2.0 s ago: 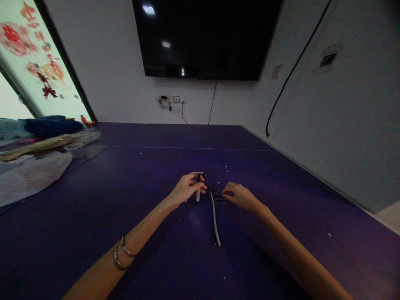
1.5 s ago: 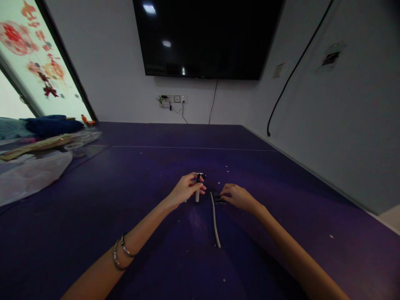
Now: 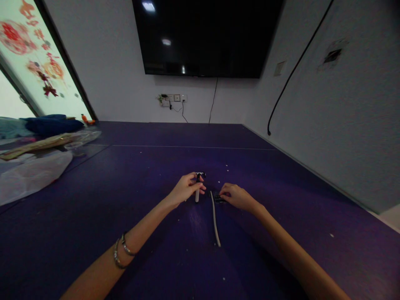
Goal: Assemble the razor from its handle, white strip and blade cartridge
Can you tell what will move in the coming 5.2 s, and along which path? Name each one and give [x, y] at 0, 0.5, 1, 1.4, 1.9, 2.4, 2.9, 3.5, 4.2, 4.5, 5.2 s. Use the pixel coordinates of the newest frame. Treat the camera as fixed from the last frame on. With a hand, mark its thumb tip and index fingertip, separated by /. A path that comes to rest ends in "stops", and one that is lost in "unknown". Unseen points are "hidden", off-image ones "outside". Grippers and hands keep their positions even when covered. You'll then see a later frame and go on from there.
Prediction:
black and silver razor handle: [198, 188] [198, 188] [198, 187] [198, 187] [204, 189] [210, 195] [210, 197] [211, 198] [211, 201] [210, 199] [204, 191]
blade cartridge with green stripe: [218, 196] [218, 196] [220, 186] [217, 183] [215, 179] [211, 180] [211, 181] [210, 182] [211, 183] [210, 181] [197, 172]
left hand: [203, 184]/[203, 181] [203, 184]/[202, 181] [204, 183]/[202, 181] [204, 184]/[203, 181] [211, 192]/[208, 186] [219, 199]/[206, 199] [219, 199]/[207, 199] [219, 200]/[207, 199] [221, 200]/[217, 202] [219, 198]/[217, 198] [205, 180]/[208, 173]
right hand: [222, 195]/[219, 197] [222, 195]/[220, 197] [223, 187]/[221, 189] [222, 186]/[219, 184] [221, 182]/[217, 180] [219, 182]/[214, 180] [218, 183]/[212, 181] [218, 186]/[213, 183] [218, 187]/[215, 184] [218, 185]/[214, 179] [208, 200]/[206, 204]

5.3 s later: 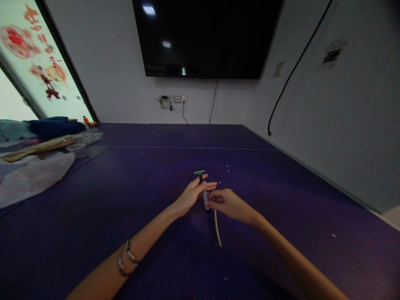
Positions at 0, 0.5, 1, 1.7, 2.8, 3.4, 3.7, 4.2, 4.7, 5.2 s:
black and silver razor handle: [204, 193] [203, 205] [206, 206] stops
blade cartridge with green stripe: [199, 172] [198, 190] [203, 191] stops
black blade cartridge: [205, 175] [205, 175] [205, 175] [205, 175] [204, 174] [208, 174] [205, 189] [206, 191] [212, 182] [210, 182]
left hand: [207, 181]/[211, 175] [199, 199]/[185, 207] [199, 198]/[185, 202] [195, 191]/[195, 196] [205, 178]/[207, 170] [208, 180]/[209, 166] [208, 191]/[211, 177] [210, 195]/[212, 181] [209, 191]/[210, 191] [210, 189]/[212, 189]
right hand: [206, 204]/[206, 208] [207, 212]/[210, 220] [207, 212]/[211, 219] [212, 201]/[215, 208] [225, 205]/[218, 188] [221, 182]/[219, 180] [214, 187]/[212, 184] [211, 191]/[211, 189] [214, 185]/[214, 182] [212, 186]/[212, 182]

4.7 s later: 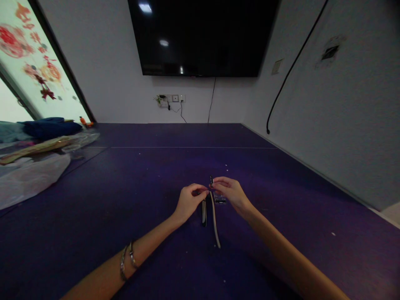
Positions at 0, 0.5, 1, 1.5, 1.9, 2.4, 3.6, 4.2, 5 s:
black blade cartridge: [211, 182] [208, 182] [208, 182] [189, 217] [187, 217] [188, 219] [201, 201] [221, 195] [220, 196]
left hand: [208, 192]/[208, 191] [208, 189]/[210, 189] [206, 188]/[208, 188] [201, 193]/[201, 197] [181, 218]/[191, 215] [182, 218]/[189, 218] [195, 203]/[198, 202] [199, 198]/[200, 197] [200, 201]/[202, 201]
right hand: [213, 185]/[213, 182] [210, 186]/[211, 182] [210, 187]/[209, 178] [217, 195]/[211, 190] [218, 193]/[212, 193] [217, 195]/[212, 196] [207, 203]/[201, 201] [227, 196]/[225, 195] [226, 197]/[223, 196]

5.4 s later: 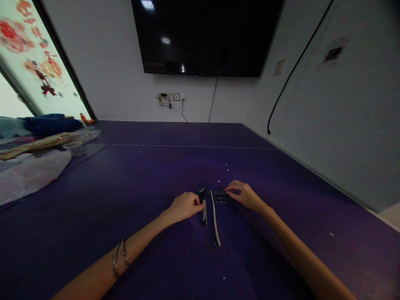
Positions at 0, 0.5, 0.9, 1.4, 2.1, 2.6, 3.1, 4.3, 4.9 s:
black and silver razor handle: [204, 208] [204, 206] [205, 200] [236, 190] [270, 201] [278, 206] stops
long white strip: [214, 218] [214, 218] [214, 218] [214, 218] [214, 216] [232, 211] [269, 201] [294, 213] [294, 213]
clear plastic cartridge tray: [220, 197] [220, 197] [220, 197] [220, 197] [220, 197] [220, 197] hidden [234, 203] [279, 196]
blade cartridge with green stripe: [202, 191] [202, 190] [204, 186] [231, 171] [260, 186] stops
black blade cartridge: [220, 196] [220, 196] [220, 196] [220, 196] [220, 196] [220, 196] hidden [234, 202] [278, 195]
left hand: [204, 206]/[199, 209] [209, 213]/[202, 215] [208, 208]/[202, 209] [221, 206]/[213, 208] [214, 213]/[210, 215] [230, 210]/[225, 209] [233, 210]/[228, 198] [229, 210]/[232, 189] [226, 205]/[228, 188]
right hand: [228, 192]/[225, 193] [226, 191]/[222, 192] [214, 193]/[215, 189] [232, 183]/[231, 182] [266, 197]/[265, 200] [229, 198]/[227, 197] [262, 189]/[258, 190] [250, 218]/[242, 191] [279, 204]/[271, 188]

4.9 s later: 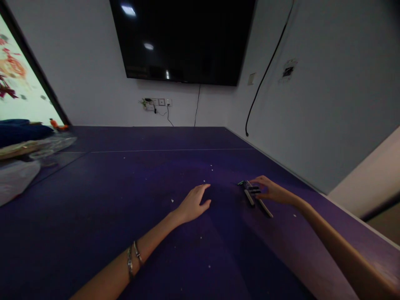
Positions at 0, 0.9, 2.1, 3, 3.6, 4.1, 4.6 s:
black and silver razor handle: [248, 195] [248, 195] [248, 195] [248, 195] [248, 195] [245, 194] [214, 195]
clear plastic cartridge tray: [254, 189] [263, 193] stops
blade cartridge with green stripe: [241, 182] [241, 182] [241, 182] [241, 182] [241, 182] [240, 183] [210, 179]
black blade cartridge: [254, 188] [263, 193] stops
left hand: [210, 202]/[212, 186] [198, 202]/[202, 191] [167, 198]/[169, 191] [167, 198]/[169, 190] [167, 196]/[170, 193] [174, 196]/[179, 195] [211, 190]/[207, 200]
right hand: [255, 196]/[249, 183] [266, 195]/[258, 184] [217, 203]/[215, 194] [228, 194]/[224, 190] [249, 197]/[256, 205] [247, 198]/[254, 207] [219, 202]/[222, 205]

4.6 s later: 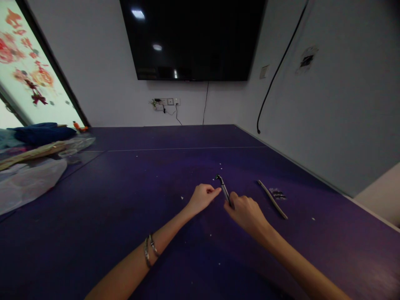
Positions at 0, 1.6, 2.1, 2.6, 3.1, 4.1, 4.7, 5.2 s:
black and silver razor handle: [226, 192] [196, 196] stops
long white strip: [273, 199] [271, 198] [220, 198] [207, 199] stops
clear plastic cartridge tray: [277, 194] [277, 194] [277, 194] [277, 194] [277, 194] [279, 193] [225, 192] [216, 193]
blade cartridge with green stripe: [219, 178] [195, 183] stops
black blade cartridge: [277, 193] [277, 193] [277, 193] [277, 193] [277, 193] [279, 193] [225, 192] [217, 193]
left hand: [221, 188]/[217, 198] [198, 199]/[193, 203] [200, 199]/[196, 202] [200, 199]/[196, 202] [199, 195]/[195, 201] [186, 188]/[182, 196] stops
right hand: [229, 200]/[232, 204] [272, 202]/[277, 209] [221, 203]/[224, 210] [207, 204]/[210, 208] [211, 199]/[216, 203] [285, 198]/[276, 190] [231, 196]/[223, 188] [221, 199]/[214, 191]

